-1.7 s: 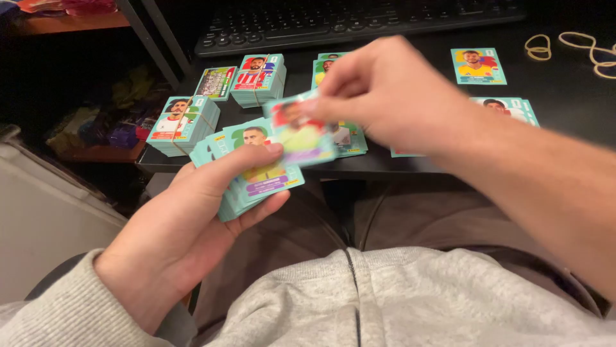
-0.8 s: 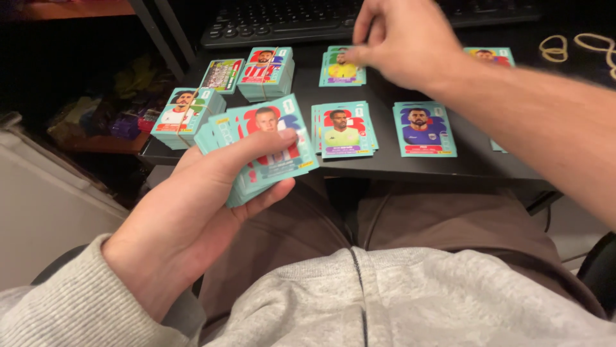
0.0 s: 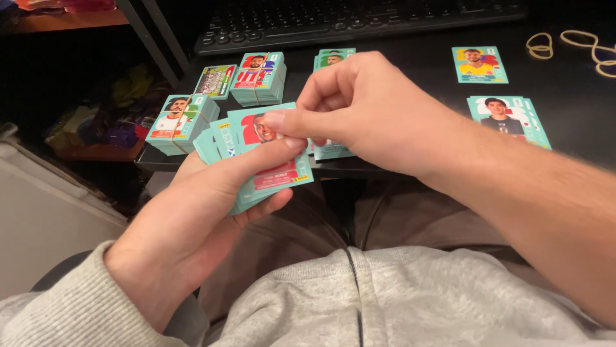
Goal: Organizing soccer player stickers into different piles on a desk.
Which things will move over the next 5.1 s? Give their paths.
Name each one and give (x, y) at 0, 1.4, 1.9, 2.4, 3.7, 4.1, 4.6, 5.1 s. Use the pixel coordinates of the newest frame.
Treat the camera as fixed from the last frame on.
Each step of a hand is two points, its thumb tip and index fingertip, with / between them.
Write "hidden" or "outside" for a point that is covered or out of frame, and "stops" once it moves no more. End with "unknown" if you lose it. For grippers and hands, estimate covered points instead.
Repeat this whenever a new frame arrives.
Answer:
fanned stack of teal stickers: (245, 164) (273, 168) (275, 164) (282, 165) (239, 173) (241, 166) (258, 170) (308, 154)
red jersey player sticker: (274, 149) (341, 127) (341, 127) (341, 127) hidden hidden hidden hidden
blue jersey player sticker: hidden (395, 108) (402, 129) hidden hidden hidden hidden hidden
navy Scotland player sticker: hidden (310, 156) (375, 59) (410, 127) stops
yellow Colombia player sticker: hidden hidden (297, 145) (314, 151) hidden hidden hidden hidden
orange Netherlands player sticker: hidden hidden hidden hidden (280, 153) (302, 127) hidden hidden
maroon jersey player sticker: hidden hidden hidden hidden (237, 163) (258, 153) (301, 141) (491, 114)
left hand: (288, 145)/(293, 133) (309, 147)/(317, 148) (304, 140)/(319, 134) (319, 147)/(329, 139) (261, 147)/(274, 144) (262, 143)/(279, 143) (280, 146)/(298, 144) (339, 134)/(361, 133)
right hand: (277, 125)/(297, 143) (398, 101)/(401, 79) (386, 92)/(402, 86) (394, 105)/(398, 100) (336, 105)/(334, 82) (311, 117)/(321, 120) (309, 126)/(318, 133) (500, 101)/(502, 76)

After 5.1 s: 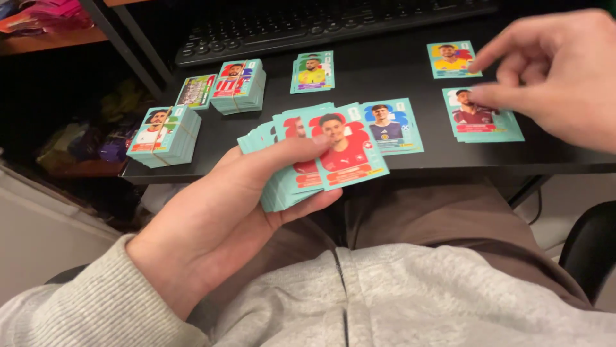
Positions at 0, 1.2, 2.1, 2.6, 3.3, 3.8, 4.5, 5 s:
fanned stack of teal stickers: (289, 162) (228, 176) (260, 172) (279, 170) (256, 173) (238, 164) (232, 168) (260, 169)
blue jersey goalkeeper sticker: hidden (248, 159) (480, 64) (485, 101) (485, 101) hidden hidden hidden
yellow Ecuador player sticker: hidden hidden (291, 158) (319, 153) (315, 140) (313, 131) stops
dark green jersey player sticker: hidden hidden hidden hidden (286, 162) (316, 76) hidden hidden
red Portugal player sticker: hidden hidden hidden hidden hidden (270, 150) (313, 77) (313, 77)
dark Japan player sticker: hidden hidden hidden hidden hidden hidden (225, 157) (274, 154)
left hand: (316, 141)/(341, 138) (249, 155)/(267, 146) (291, 155)/(305, 146) (317, 157)/(332, 141) (288, 160)/(305, 145) (272, 149)/(286, 138) (264, 147)/(284, 143) (305, 158)/(310, 149)
right hand: (480, 98)/(479, 73) (303, 129)/(306, 134) (499, 53)/(494, 36) (336, 140)/(342, 158) (301, 140)/(307, 149) (329, 65)/(327, 56) (326, 58)/(332, 52) (295, 132)/(312, 152)

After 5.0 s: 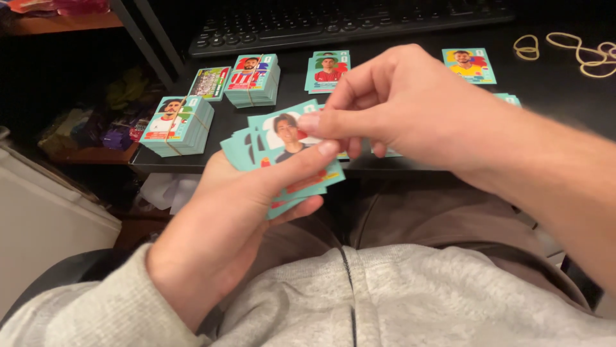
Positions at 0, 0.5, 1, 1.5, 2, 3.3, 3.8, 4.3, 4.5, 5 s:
fanned stack of teal stickers: (274, 162) (316, 170) (288, 175) (271, 165) (280, 150) (252, 154) (245, 159) (252, 159) (252, 158) (247, 154)
dark Japan player sticker: (300, 147) (499, 118) stops
red Belgium player sticker: hidden (343, 161) (382, 93) (414, 54) (397, 73) hidden hidden hidden hidden hidden
curly-haired Belgium player sticker: hidden hidden (309, 166) (300, 152) (320, 136) hidden hidden hidden hidden hidden
orange jersey player sticker: hidden hidden hidden hidden (277, 136) (329, 128) hidden hidden hidden hidden
orange jersey player sticker: hidden hidden hidden hidden hidden (276, 139) (329, 127) stops
gray-green jersey player sticker: hidden hidden hidden hidden hidden hidden (271, 148) (297, 137) (305, 134) (306, 129)
left hand: (321, 153)/(324, 145) (353, 153)/(358, 152) (314, 155)/(323, 151) (304, 147)/(317, 146) (307, 130)/(323, 131) (286, 135)/(297, 130) (271, 142)/(283, 135) (275, 135)/(298, 132) (281, 140)/(301, 131) (276, 131)/(295, 120)
right hand: (310, 126)/(325, 148) (508, 109)/(508, 80) (400, 81)/(397, 82) (432, 43)/(432, 33) (408, 67)/(411, 44) (335, 106)/(338, 90) (330, 114)/(334, 93) (301, 117)/(319, 132) (309, 112)/(326, 139) (322, 111)/(337, 128)

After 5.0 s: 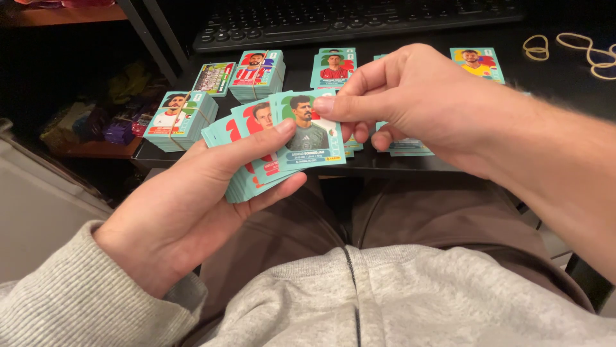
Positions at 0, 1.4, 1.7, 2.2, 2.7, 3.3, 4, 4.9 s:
fanned stack of teal stickers: (250, 154) (241, 135) (238, 147) (237, 155) (259, 160) (299, 158) (288, 157) (245, 164)
striped Paraguay player sticker: (263, 143) (267, 120) (309, 102) hidden hidden hidden hidden hidden
checkered Croatia player sticker: hidden hidden (260, 134) (316, 109) (329, 128) hidden hidden hidden
blue jersey player sticker: hidden hidden hidden (259, 145) (363, 110) hidden hidden hidden
navy Scotland player sticker: hidden hidden hidden hidden (285, 145) (405, 116) hidden hidden
red jersey player sticker: hidden hidden hidden hidden hidden hidden (321, 150) (330, 126)
left hand: (280, 132)/(299, 120) (273, 111)/(281, 109) (267, 123)/(278, 119) (265, 139)/(275, 128) (292, 143)/(305, 133) (333, 140)/(349, 135) (325, 140)/(339, 140) (271, 143)/(289, 141)
right hand: (326, 111)/(342, 129) (333, 63)/(342, 41) (316, 89)/(318, 87) (326, 95)/(326, 87) (369, 95)/(373, 92) (402, 111)/(406, 98) (339, 112)/(352, 141) (344, 111)/(338, 89)

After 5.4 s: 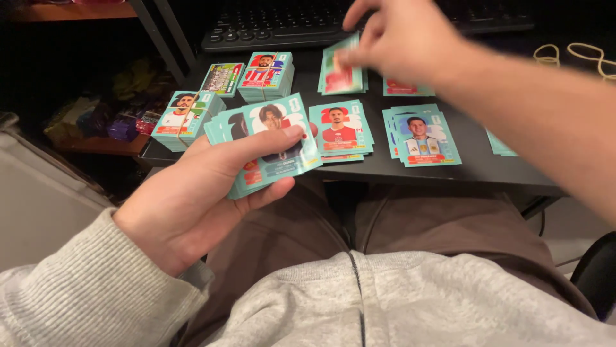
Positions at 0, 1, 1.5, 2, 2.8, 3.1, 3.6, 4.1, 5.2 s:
fanned stack of teal stickers: (255, 149) (305, 150) (281, 149) (300, 114) (324, 141) (287, 136) (263, 136) (278, 139) (245, 138)
dark Japan player sticker: (282, 138) (429, 131) (524, 126) (524, 126) (524, 126) (524, 126) hidden hidden hidden
red Belgium player sticker: hidden (338, 143) (411, 67) hidden hidden hidden hidden hidden hidden
black jersey goalkeeper sticker: hidden (302, 144) (312, 139) (405, 64) (404, 76) stops
navy Scotland player sticker: hidden hidden hidden (323, 103) (426, 132) stops
red jersey player sticker: hidden hidden hidden hidden (359, 131) (384, 63) hidden hidden hidden
gray jersey player sticker: hidden hidden hidden hidden (322, 129) (316, 127) (302, 126) (342, 66) hidden
green Mexico player sticker: hidden hidden hidden hidden hidden hidden (261, 118) (309, 122) (343, 66)
left hand: (285, 136)/(293, 130) (349, 135)/(359, 130) (315, 126)/(326, 128) (332, 99)/(341, 103) (368, 128)/(375, 130) (322, 120)/(332, 119) (306, 126)/(313, 118) (284, 110)/(308, 112) (280, 120)/(286, 116)
right hand: (345, 64)/(350, 34) (413, 71)/(407, 92) (420, 62)/(426, 44) (406, 57)/(418, 39) (384, 107)/(378, 125) (388, 55)/(394, 38) (307, 105)/(322, 121) (342, 60)/(347, 44) (350, 98)/(349, 84)

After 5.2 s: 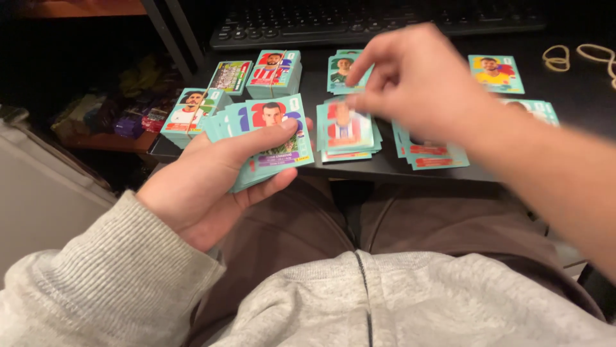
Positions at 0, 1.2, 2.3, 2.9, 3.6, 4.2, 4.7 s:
fanned stack of teal stickers: (250, 145) (313, 148) (305, 155) (273, 158) (258, 148) (330, 144) (306, 149)
red jersey player sticker: hidden hidden (358, 135) (351, 133) (342, 129) hidden hidden
bearded red jersey player sticker: hidden hidden (326, 143) (331, 102) (346, 77) stops
pink jersey player sticker: hidden hidden hidden (292, 149) (386, 81) (525, 127) (525, 127)
green Senegal player sticker: hidden hidden hidden hidden (282, 140) (388, 134) (421, 65)
left hand: (285, 128)/(291, 123) (348, 136)/(361, 129) (340, 140)/(353, 137) (296, 140)/(321, 138) (293, 130)/(307, 126) (376, 130)/(383, 136) (341, 134)/(350, 137)
right hand: (354, 106)/(353, 92) (415, 100)/(420, 102) (373, 116)/(376, 128) (329, 89)/(345, 97) (399, 67)/(396, 60) (530, 105)/(543, 72) (421, 60)/(432, 45)

